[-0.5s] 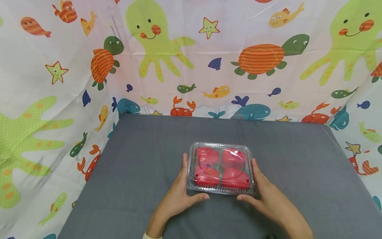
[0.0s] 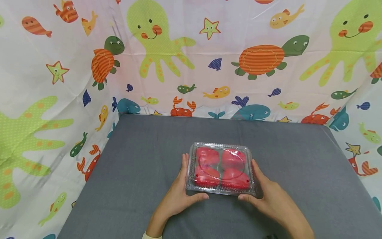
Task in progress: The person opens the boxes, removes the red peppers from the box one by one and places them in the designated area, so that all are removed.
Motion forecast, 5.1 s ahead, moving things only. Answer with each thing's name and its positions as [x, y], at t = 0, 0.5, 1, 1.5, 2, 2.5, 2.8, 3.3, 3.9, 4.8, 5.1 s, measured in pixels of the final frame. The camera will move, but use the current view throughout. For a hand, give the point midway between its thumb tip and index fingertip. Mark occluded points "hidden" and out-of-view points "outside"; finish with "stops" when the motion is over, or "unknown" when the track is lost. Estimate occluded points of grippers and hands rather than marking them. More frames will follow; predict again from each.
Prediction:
clear plastic clamshell box: [220, 169] [220, 169] [220, 169] [220, 169] [220, 168] [220, 166] [220, 165] [222, 164] [223, 163] [223, 159] [223, 158]
left hand: [197, 173] [195, 172] [195, 172] [191, 168] stops
right hand: [246, 178] [246, 178] [245, 178] [245, 181] [249, 184] [251, 179] [250, 177] [254, 164] [256, 152] [257, 138] [256, 135]

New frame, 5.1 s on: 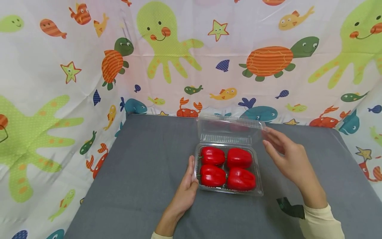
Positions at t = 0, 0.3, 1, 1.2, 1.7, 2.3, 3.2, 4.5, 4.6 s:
right hand: [263, 137] [262, 135] [259, 133] [258, 132] [257, 132] [255, 133] [253, 133] [249, 137] [249, 138]

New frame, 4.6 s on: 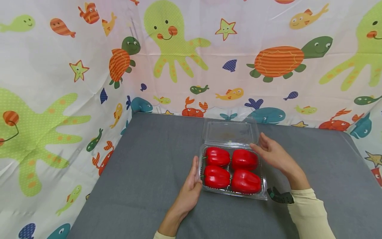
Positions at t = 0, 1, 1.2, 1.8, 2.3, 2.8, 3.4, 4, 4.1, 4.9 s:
right hand: [255, 139] [246, 159] [243, 169] [241, 179] [241, 180] [241, 180] [244, 178] [244, 178] [244, 178] [245, 182]

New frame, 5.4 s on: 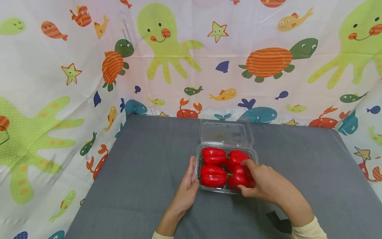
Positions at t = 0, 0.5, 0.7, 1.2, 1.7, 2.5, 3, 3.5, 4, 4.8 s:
red bell pepper: [244, 177] [246, 175] [249, 172] [257, 164] [263, 157] [272, 149] stops
right hand: [241, 179] [243, 176] [247, 173] [254, 165] [260, 159] [271, 151] [272, 150] [270, 149] [269, 149] [269, 145]

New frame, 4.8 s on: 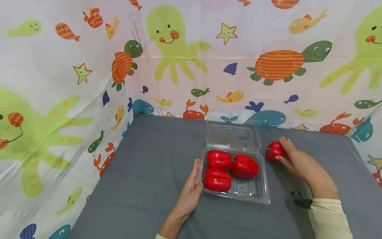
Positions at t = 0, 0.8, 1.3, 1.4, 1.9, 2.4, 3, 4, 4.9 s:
right hand: [276, 149] [278, 148] [276, 149] [277, 149] [263, 151] [245, 159] [242, 165] stops

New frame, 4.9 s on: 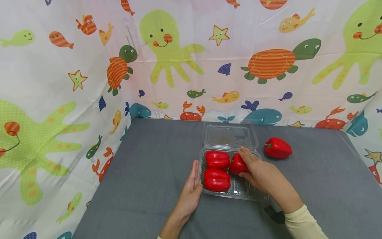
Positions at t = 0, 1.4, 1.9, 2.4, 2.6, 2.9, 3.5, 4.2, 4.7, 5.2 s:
red bell pepper: [243, 165] [243, 159] [246, 157] [249, 152] [252, 151] [255, 150] [265, 147] [281, 145] [288, 146] [294, 147]
right hand: [240, 163] [242, 159] [245, 158] [249, 154] [252, 153] [256, 151] [266, 147] [282, 145] [288, 146] [294, 147]

